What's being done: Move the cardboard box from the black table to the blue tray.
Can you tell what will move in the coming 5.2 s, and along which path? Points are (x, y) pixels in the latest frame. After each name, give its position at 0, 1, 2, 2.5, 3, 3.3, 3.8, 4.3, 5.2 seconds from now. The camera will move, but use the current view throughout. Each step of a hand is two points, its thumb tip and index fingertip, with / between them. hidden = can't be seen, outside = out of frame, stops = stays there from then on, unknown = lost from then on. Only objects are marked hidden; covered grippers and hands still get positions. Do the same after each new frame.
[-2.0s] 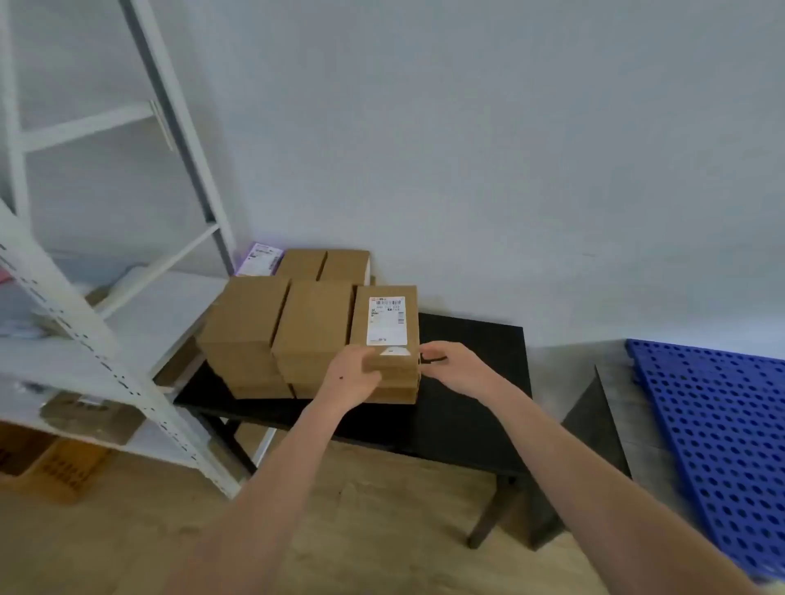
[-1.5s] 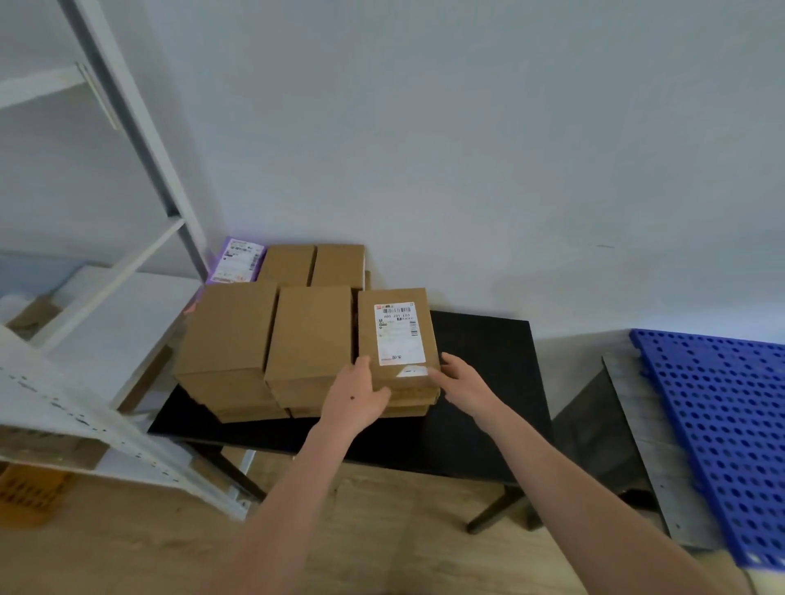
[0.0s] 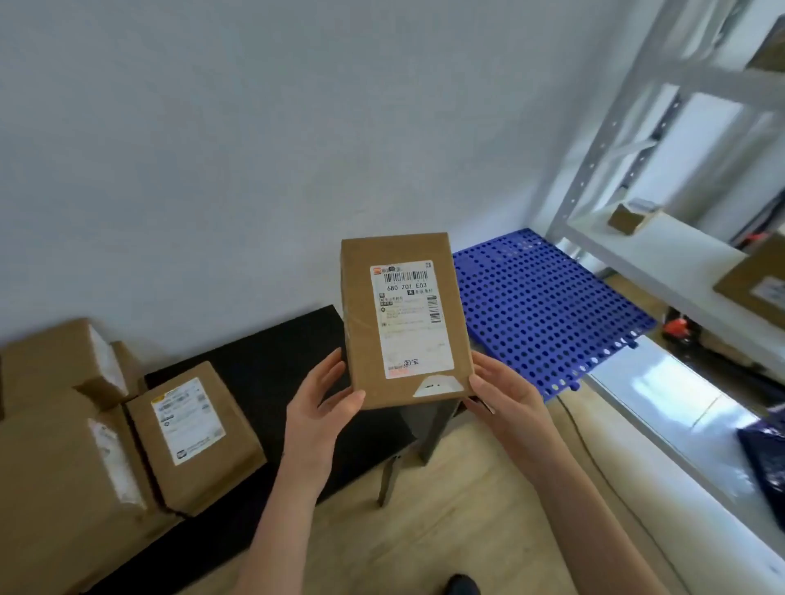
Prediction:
cardboard box with red-logo label and torn sticker: (405, 319) (595, 312) (545, 255) (521, 260) (505, 277) (504, 283) (501, 280) (503, 279) (504, 263)
left hand: (367, 392)/(343, 350) (690, 342)/(650, 310) (589, 238)/(582, 227) (583, 234)/(561, 236) (561, 249)/(541, 253) (550, 255)/(536, 254) (548, 256)/(531, 255) (553, 255)/(534, 255) (569, 257)/(571, 250)
right hand: (463, 377)/(458, 355) (778, 343)/(734, 322) (647, 230)/(632, 225) (620, 229)/(605, 222) (591, 242)/(578, 237) (583, 249)/(571, 242) (576, 248)/(567, 240) (578, 249)/(567, 243) (570, 239)/(557, 234)

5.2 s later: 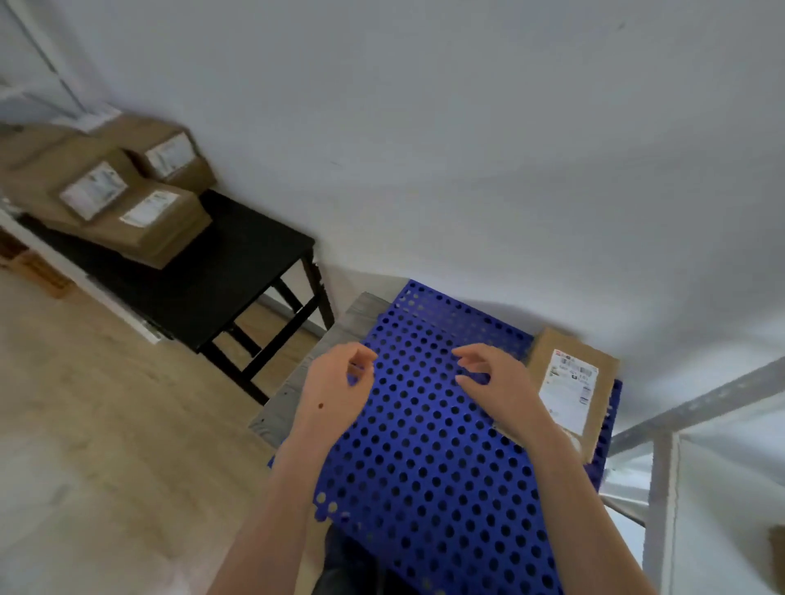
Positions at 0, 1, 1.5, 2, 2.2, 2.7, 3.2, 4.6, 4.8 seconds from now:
cardboard box with yellow-logo label: (153, 221) (153, 221) (153, 221) (153, 221) (153, 221) (160, 225) (179, 240) (157, 166) (159, 175)
left hand: (373, 365)/(380, 359) (19, 316)/(19, 302) (34, 260)/(32, 247) (74, 219)/(78, 209) (89, 219)/(96, 213) (109, 234)/(106, 228) (130, 245)/(126, 235) (33, 139)/(102, 146) (41, 148)/(103, 154)
right hand: (455, 373)/(450, 350) (114, 321)/(110, 301) (103, 262)/(100, 246) (111, 221)/(111, 207) (108, 226)/(115, 206) (106, 227)/(147, 197) (151, 234)/(186, 238) (88, 169)/(137, 169) (75, 180)/(132, 179)

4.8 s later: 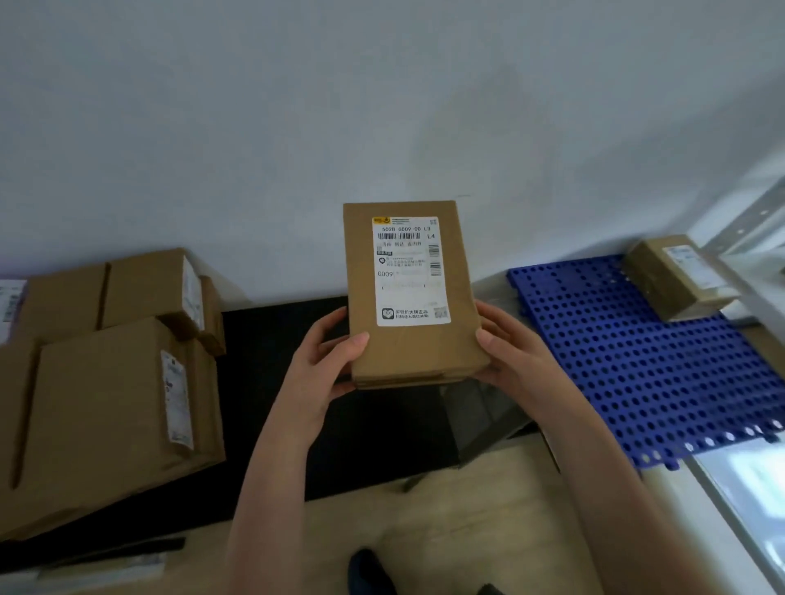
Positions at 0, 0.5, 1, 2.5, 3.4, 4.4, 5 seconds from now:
cardboard box with yellow-logo label: (412, 292) (602, 336) outside outside (755, 353) (779, 351) (779, 351)
left hand: (371, 337)/(355, 306) (590, 390)/(547, 346) outside outside (762, 374)/(736, 366) (765, 359)/(750, 348) outside
right hand: (473, 338)/(460, 304) (701, 405)/(668, 362) outside outside outside/(774, 355) outside outside

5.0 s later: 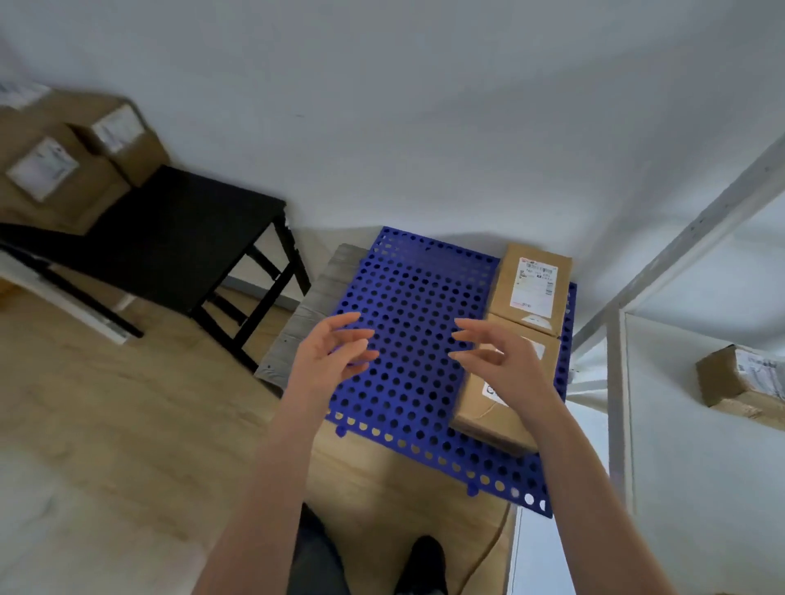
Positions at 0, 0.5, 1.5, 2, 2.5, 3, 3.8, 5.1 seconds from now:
plain-topped cardboard box with side label: (37, 174) (37, 174) (37, 174) (37, 174) (37, 174) (45, 169) (50, 171) (139, 165)
left hand: (360, 343)/(363, 320) (131, 305)/(133, 280) outside outside outside outside outside (25, 151)/(66, 157)
right hand: (455, 353)/(454, 319) (244, 291)/(238, 259) (65, 192)/(52, 166) (27, 174)/(22, 151) outside outside/(39, 163) (7, 167)/(50, 173) (58, 172)/(113, 180)

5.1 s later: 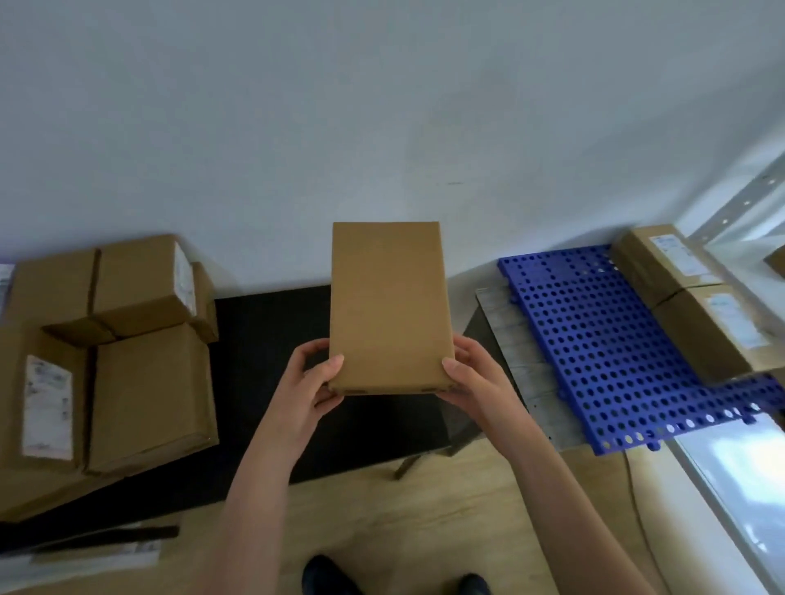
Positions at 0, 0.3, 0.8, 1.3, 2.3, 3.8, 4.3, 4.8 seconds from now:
plain-topped cardboard box with side label: (390, 307) (526, 318) (700, 345) (702, 298) (676, 250) (617, 266) (622, 265) (624, 266)
left hand: (343, 359)/(338, 341) (496, 371)/(479, 342) (700, 402)/(650, 364) (695, 324)/(661, 308) (672, 271)/(653, 261) (625, 281)/(590, 274) (628, 281)/(593, 274) (632, 284)/(596, 276)
right hand: (438, 360)/(435, 337) (579, 377)/(567, 354) (773, 413)/(746, 374) (755, 343)/(742, 320) (723, 266)/(713, 259) (693, 258)/(686, 240) (683, 265)/(700, 249) (685, 272)/(691, 246)

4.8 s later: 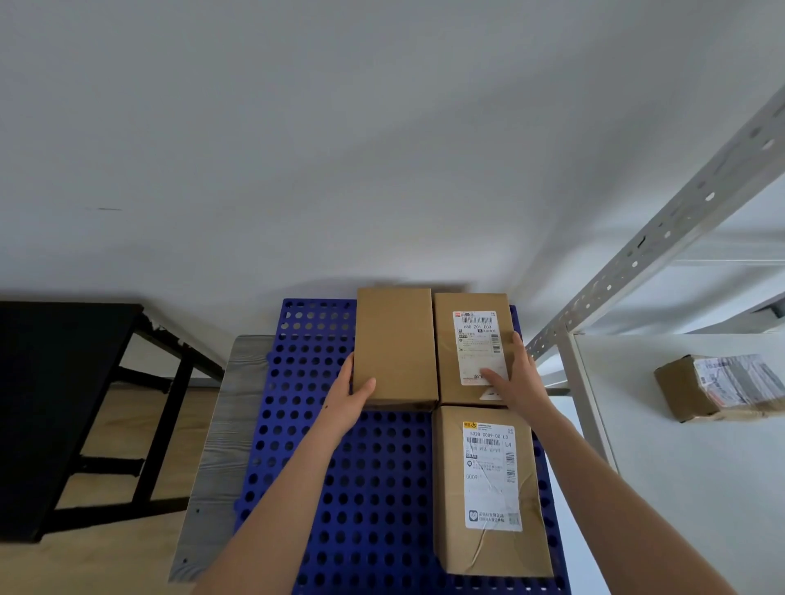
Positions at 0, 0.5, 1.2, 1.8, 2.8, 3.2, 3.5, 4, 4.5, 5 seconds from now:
left hand: (375, 377)/(351, 352) (376, 376)/(340, 351) (287, 425)/(290, 415) outside outside outside outside outside outside outside
right hand: (481, 372)/(516, 333) (484, 371)/(521, 331) (390, 379)/(369, 373) outside outside outside outside outside outside outside

